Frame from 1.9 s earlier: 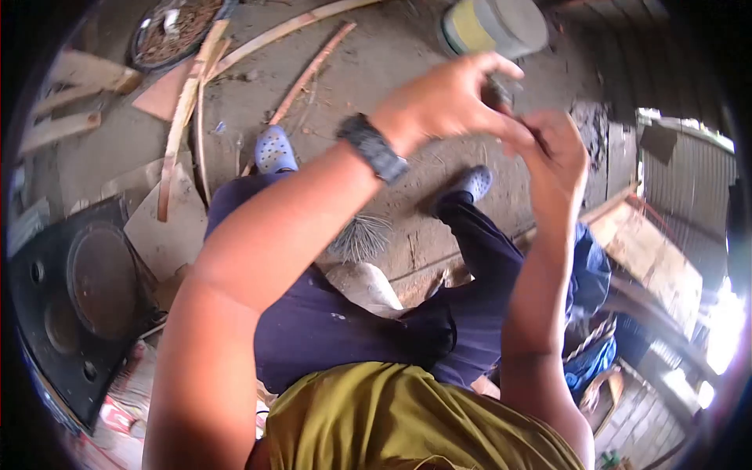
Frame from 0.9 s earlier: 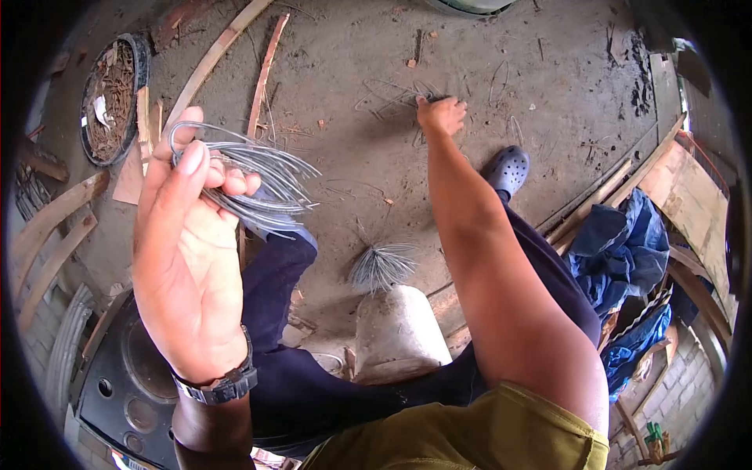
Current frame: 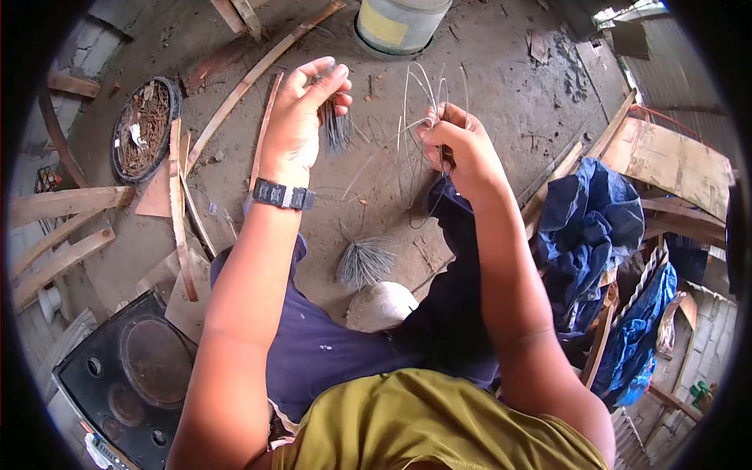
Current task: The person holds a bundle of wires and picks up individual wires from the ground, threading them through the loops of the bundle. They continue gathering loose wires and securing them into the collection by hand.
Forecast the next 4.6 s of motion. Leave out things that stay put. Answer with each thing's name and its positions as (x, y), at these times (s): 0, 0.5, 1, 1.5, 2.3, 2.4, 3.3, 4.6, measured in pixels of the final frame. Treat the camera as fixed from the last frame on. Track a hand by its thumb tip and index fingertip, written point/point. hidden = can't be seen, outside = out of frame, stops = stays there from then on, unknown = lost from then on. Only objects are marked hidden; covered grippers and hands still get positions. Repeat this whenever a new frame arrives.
bundle of looped gray wires: (334, 115) (359, 89) (369, 100) (319, 86) (381, 132) (378, 129) (348, 100) (345, 95)
small bunch of bent wires: (429, 117) (406, 76) (405, 96) (414, 95) (443, 86) (445, 83) (457, 75) (403, 61)
left hand: (333, 72)/(334, 64) (378, 83)/(368, 53) (385, 95)/(384, 66) (295, 56)/(295, 47) (406, 132)/(401, 103) (401, 126)/(396, 100) (320, 68)/(320, 68) (338, 60)/(332, 49)
right hand: (424, 129)/(426, 123) (404, 86)/(405, 85) (397, 92)/(395, 90) (398, 90)/(396, 85) (477, 52)/(474, 52) (483, 52)/(480, 54) (494, 59)/(494, 67) (393, 62)/(380, 74)

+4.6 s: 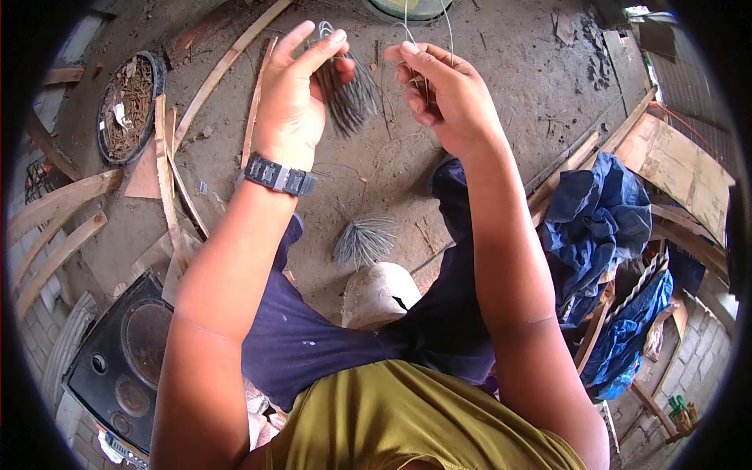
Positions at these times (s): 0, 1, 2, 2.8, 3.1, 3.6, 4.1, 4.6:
bundle of looped gray wires: (344, 85) (316, 75) (277, 111) (143, 130) (138, 140) (140, 147) (148, 142) (146, 144)
small bunch of bent wires: hidden hidden hidden (271, 155) (267, 161) (298, 157) (291, 145) (334, 127)
left hand: (335, 40)/(328, 23) (294, 32)/(294, 25) (293, 87)/(300, 36) (115, 114)/(118, 107) (113, 126)/(117, 118) (111, 133)/(116, 120) (118, 127)/(125, 113) (126, 117)/(129, 105)
right hand: (412, 47)/(393, 59) (434, 66)/(428, 58) (298, 73)/(299, 56) (275, 176)/(275, 159) (274, 186)/(276, 176) (308, 163)/(319, 161) (300, 155)/(303, 147) (330, 145)/(339, 142)

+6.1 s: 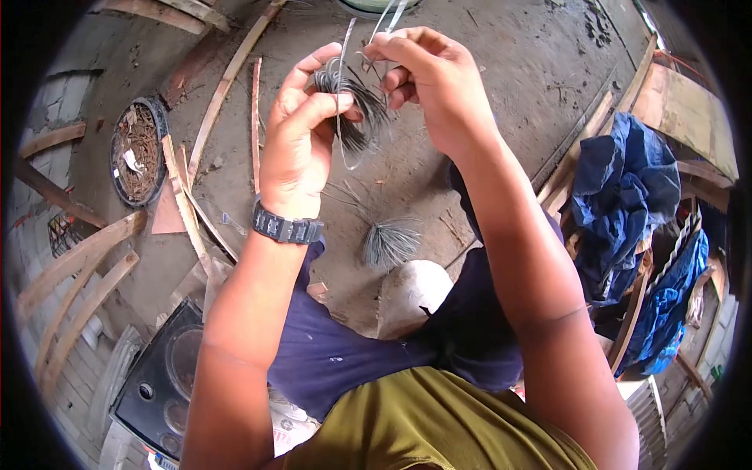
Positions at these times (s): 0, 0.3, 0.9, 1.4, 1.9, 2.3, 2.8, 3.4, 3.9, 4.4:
bundle of looped gray wires: (353, 103) (321, 113) (316, 136) (278, 115) (273, 99) (277, 106) (290, 109) (305, 118) (310, 126) (307, 125)
small bunch of bent wires: (378, 35) (373, 19) (378, 18) (410, 4) (312, 78) (318, 69) hidden hidden hidden hidden
left hand: (346, 97)/(342, 52) (306, 98)/(311, 56) (303, 97)/(305, 75) (253, 93)/(249, 68) (249, 91)/(243, 56) (232, 89)/(234, 52) (264, 87)/(257, 53) (279, 85)/(277, 49) (257, 80)/(295, 51) (268, 87)/(294, 61)
right hand: (383, 41)/(387, 49) (380, 22)/(381, 34) (399, 13)/(382, 19) (422, 7)/(411, 15) (345, 70)/(343, 82) (347, 59)/(357, 56) (308, 84)/(324, 50) (304, 150)/(312, 65) (296, 166)/(312, 121) (289, 159)/(311, 102)

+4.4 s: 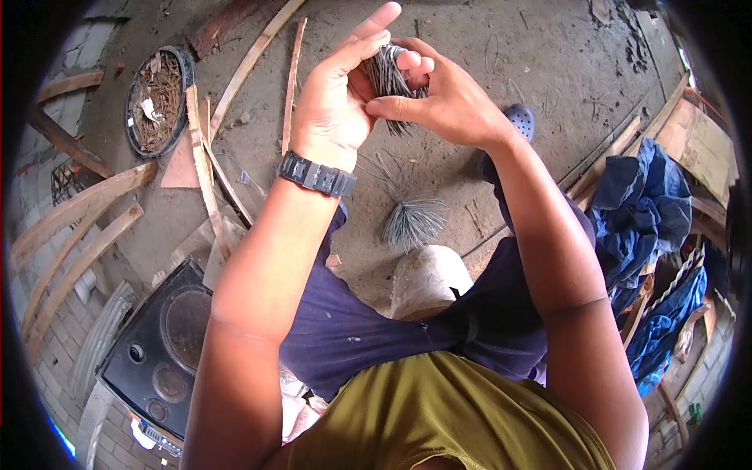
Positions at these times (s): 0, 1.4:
bundle of looped gray wires: (394, 82) (278, 107)
left hand: (367, 32)/(392, 15) (236, 46)/(252, 34)
right hand: (371, 113)/(392, 62) (385, 160)/(391, 161)

